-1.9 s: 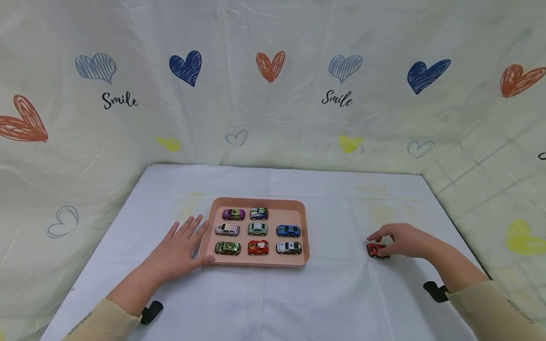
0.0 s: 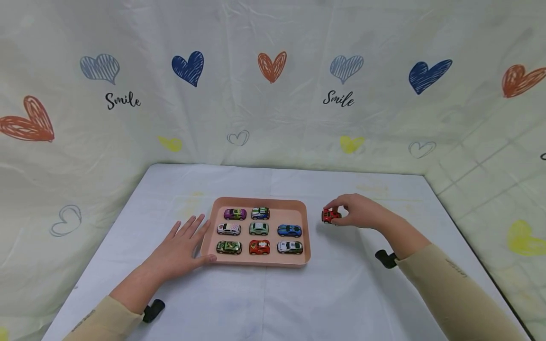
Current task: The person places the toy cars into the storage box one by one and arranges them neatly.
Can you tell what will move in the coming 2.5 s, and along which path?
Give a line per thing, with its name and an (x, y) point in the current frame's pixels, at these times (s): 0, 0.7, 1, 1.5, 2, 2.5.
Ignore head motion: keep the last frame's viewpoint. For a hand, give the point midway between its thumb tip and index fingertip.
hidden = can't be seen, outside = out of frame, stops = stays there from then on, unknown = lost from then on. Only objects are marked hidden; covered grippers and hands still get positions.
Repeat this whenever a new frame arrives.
red toy car: (332, 215) (291, 207) (290, 211) stops
right hand: (336, 218) (296, 211) (294, 217) stops

